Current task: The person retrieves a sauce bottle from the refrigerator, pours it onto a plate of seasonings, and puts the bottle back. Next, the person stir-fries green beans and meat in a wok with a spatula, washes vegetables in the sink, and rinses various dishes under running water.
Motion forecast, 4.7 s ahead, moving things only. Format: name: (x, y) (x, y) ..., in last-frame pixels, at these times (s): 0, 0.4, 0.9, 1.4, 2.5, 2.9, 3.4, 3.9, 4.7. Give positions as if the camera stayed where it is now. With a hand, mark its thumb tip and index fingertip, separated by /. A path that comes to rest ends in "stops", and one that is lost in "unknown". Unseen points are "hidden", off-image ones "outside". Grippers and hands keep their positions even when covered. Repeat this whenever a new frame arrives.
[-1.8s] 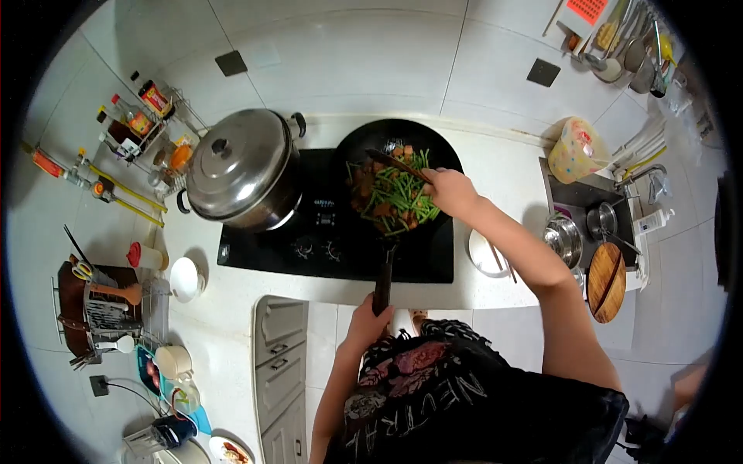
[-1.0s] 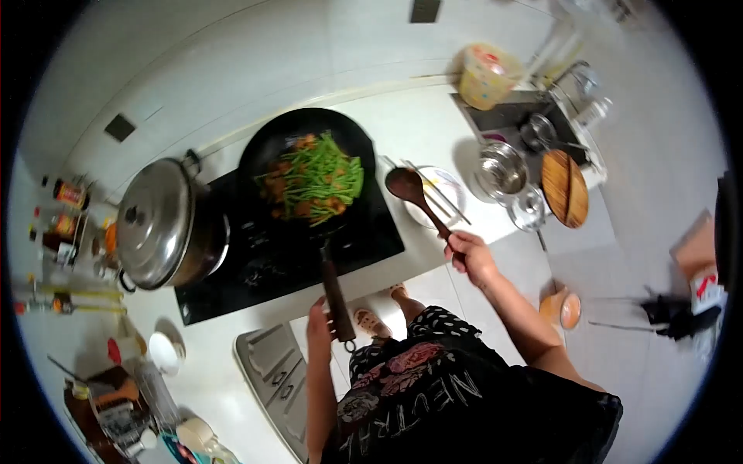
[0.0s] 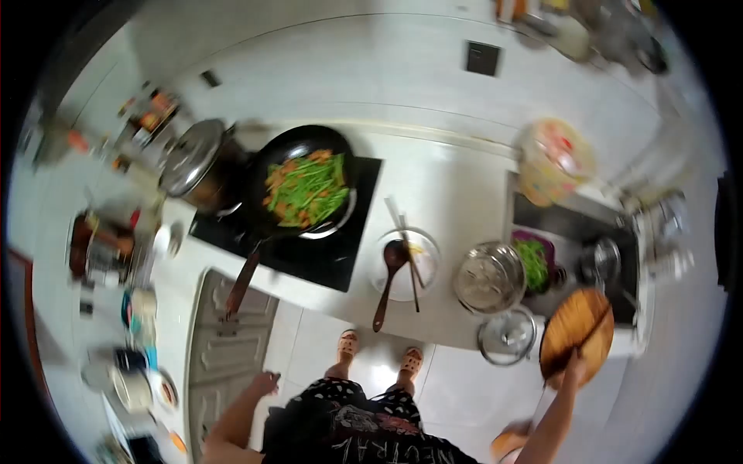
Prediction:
round wooden wok lid: (577, 338) (592, 317) (287, 179) (301, 172) stops
white plate of seasonings: (165, 389) (165, 389) (165, 389) (165, 389) (268, 395) (406, 401) (433, 372) (462, 318) (461, 300)
perforated steel steamer basket: (489, 277) (489, 277) (489, 277) (489, 277) (489, 277) (489, 277) (489, 277) (483, 217) (565, 235)
left hand: (279, 374)/(276, 384) (281, 397)/(282, 404) (199, 398)/(204, 394) (171, 401)/(175, 400) (265, 431)/(268, 418) (378, 447)/(379, 424) (420, 416)/(411, 397) (453, 359)/(442, 343) (461, 335)/(449, 324)
right hand: (576, 347)/(577, 356) (598, 331)/(599, 332) (292, 179)/(307, 171) (304, 168)/(311, 160) outside (543, 415)/(542, 411) (495, 301)/(492, 303) (508, 218)/(515, 214) (587, 236)/(588, 235)

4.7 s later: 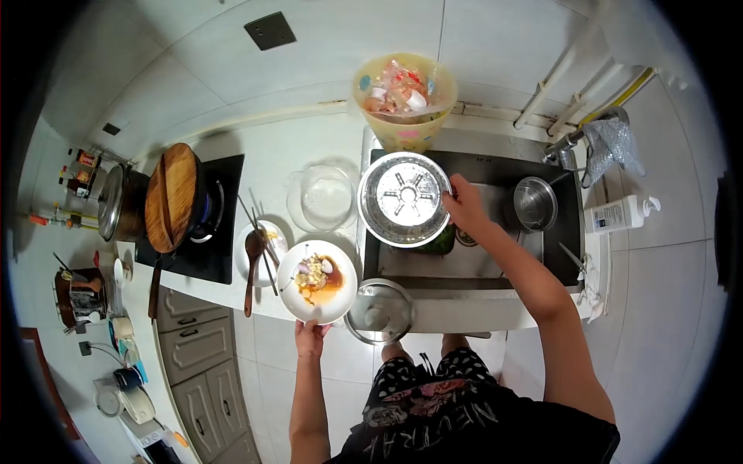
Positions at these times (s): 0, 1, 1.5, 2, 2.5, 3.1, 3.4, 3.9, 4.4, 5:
perforated steel steamer basket: (405, 200) (368, 299) (361, 288) (410, 235) (471, 229) (461, 230) (457, 216) (435, 227) (453, 230) (486, 236)
purple plastic basin: (437, 241) (421, 222) (432, 223) (490, 210) (523, 205) (473, 211) (485, 191) (513, 196) (471, 272) (471, 272)
sliced green peppers: (437, 241) (422, 223) (430, 225) (487, 212) (489, 220) (460, 230) (456, 216) (435, 227) (453, 230) (474, 237)
left hand: (316, 318)/(309, 306) (373, 325)/(363, 311) (363, 316)/(340, 300) (411, 257)/(373, 238) (466, 248)/(436, 232) (457, 240)/(433, 232) (451, 236)/(428, 228) (432, 254)/(409, 243) (440, 258)/(426, 241) (477, 274)/(450, 247)
right hand: (444, 195)/(448, 193) (450, 227)/(452, 218) (464, 234)/(462, 217) (530, 228)/(526, 205) (553, 224)/(555, 201) (529, 221)/(521, 193) (538, 212)/(541, 180) (542, 214)/(551, 197) (490, 230)/(499, 210) (484, 264)/(458, 244)

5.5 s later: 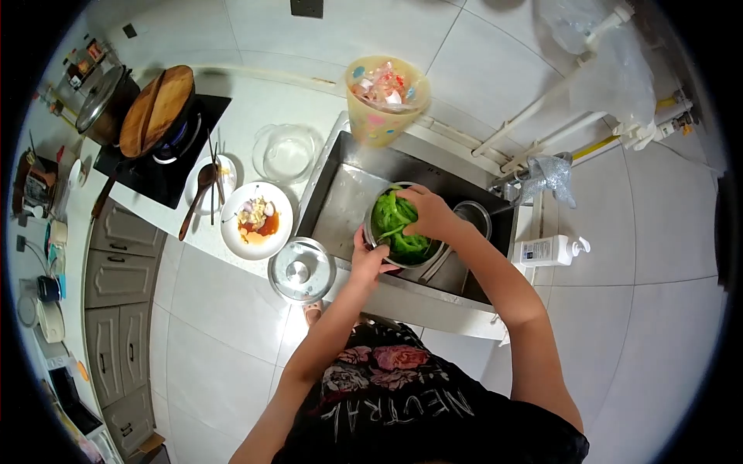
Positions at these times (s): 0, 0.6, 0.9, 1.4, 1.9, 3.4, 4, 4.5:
perforated steel steamer basket: (405, 225) (391, 219) (390, 217) (382, 218) (374, 216) (384, 209) (367, 212) (371, 221)
sliced green peppers: (399, 224) (384, 219) (376, 215) (375, 221) (274, 209) (248, 221) stops
left hand: (388, 248)/(370, 223) (375, 245)/(354, 221) (377, 242)/(353, 218) (372, 238)/(348, 220) (368, 237)/(346, 221) (380, 239)/(348, 213) (359, 232)/(339, 218) (365, 239)/(351, 227)
right hand: (408, 222)/(400, 193) (398, 241)/(384, 198) (385, 242)/(366, 209) (386, 218)/(374, 199) (271, 211)/(268, 191) (371, 238)/(381, 196) (375, 209)/(380, 195) (253, 212)/(256, 195)

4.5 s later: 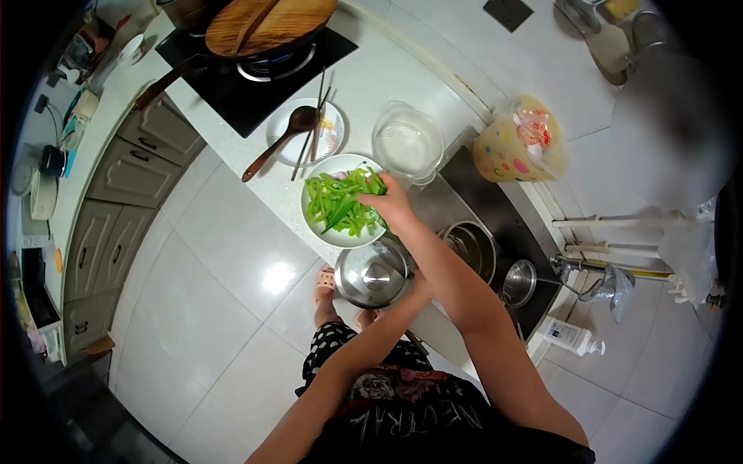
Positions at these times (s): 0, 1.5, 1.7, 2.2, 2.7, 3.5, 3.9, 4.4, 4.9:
perforated steel steamer basket: (464, 255) (512, 261) (514, 255) (491, 259) (473, 264) (493, 273) (528, 281) (536, 288) (535, 280)
left hand: (452, 270)/(440, 250) (488, 281)/(484, 235) (491, 279)/(489, 235) (475, 270)/(456, 242) (453, 277)/(439, 250) (471, 283)/(466, 258) (513, 294)/(510, 271) (545, 276)/(546, 266) (529, 286)/(513, 273)
right hand: (363, 197)/(370, 177) (510, 263)/(512, 253) (493, 267)/(497, 254) (480, 305)/(475, 282) (442, 232)/(443, 219) (541, 303)/(547, 293) (566, 302)/(572, 293) (543, 291)/(537, 284) (533, 290)/(530, 285)

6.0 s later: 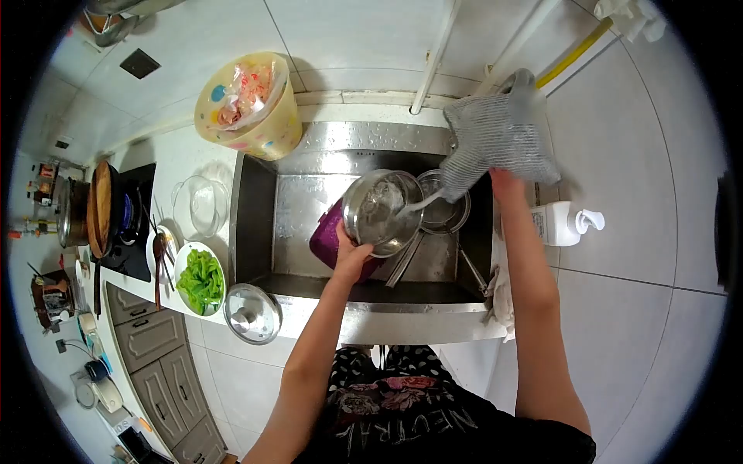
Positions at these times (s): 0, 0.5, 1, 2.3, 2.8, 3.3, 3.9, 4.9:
white plate of seasonings: (200, 278) (200, 278) (200, 278) (170, 435) outside (132, 431) (125, 407) (125, 406)
perforated steel steamer basket: (382, 212) (397, 221) (441, 198) hidden hidden hidden hidden (445, 198)
sliced green peppers: (200, 281) (200, 281) (200, 281) (174, 435) outside (134, 431) (126, 408) (125, 407)
left hand: (373, 245)/(348, 213) (356, 257)/(332, 226) (210, 313)/(207, 312) (200, 454)/(196, 448) outside (148, 437)/(146, 434) (139, 412)/(139, 410) (156, 388)/(157, 384)
right hand: (504, 156)/(497, 150) (451, 207)/(433, 209) (469, 219)/(464, 212) (265, 294)/(276, 283) (131, 389)/(131, 387) (109, 371)/(110, 370) (128, 395)/(128, 394) (228, 462)/(226, 459)

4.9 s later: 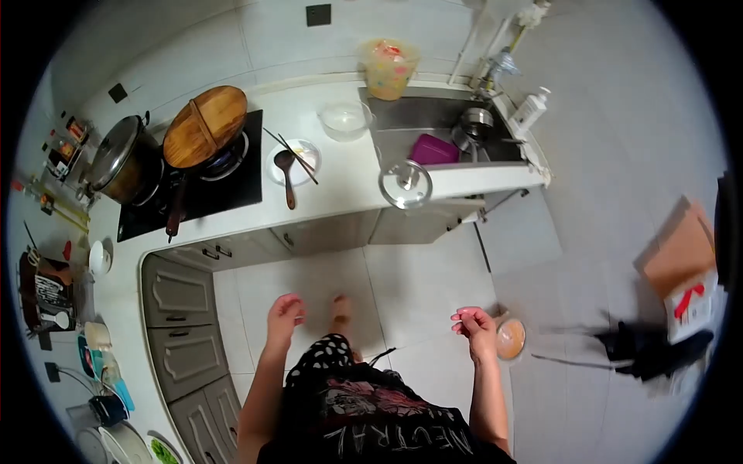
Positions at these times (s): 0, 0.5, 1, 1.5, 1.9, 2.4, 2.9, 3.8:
clear glass bowl: (344, 119) (344, 119) (377, 113) (481, 113) (479, 100) (475, 103) (471, 111) (388, 106)
left hand: (295, 302)/(296, 296) (352, 135)/(353, 142) (378, 131)/(361, 131) (477, 128)/(461, 123) (480, 119)/(464, 108) (455, 106)/(457, 114) (470, 124)/(458, 127) (390, 119)/(372, 123)
right hand: (465, 312)/(460, 311) (504, 168)/(501, 167) (505, 97)/(503, 92) (482, 115)/(481, 115) (472, 109)/(466, 109) (491, 99)/(486, 99) (478, 121)/(473, 120) (450, 178)/(446, 179)

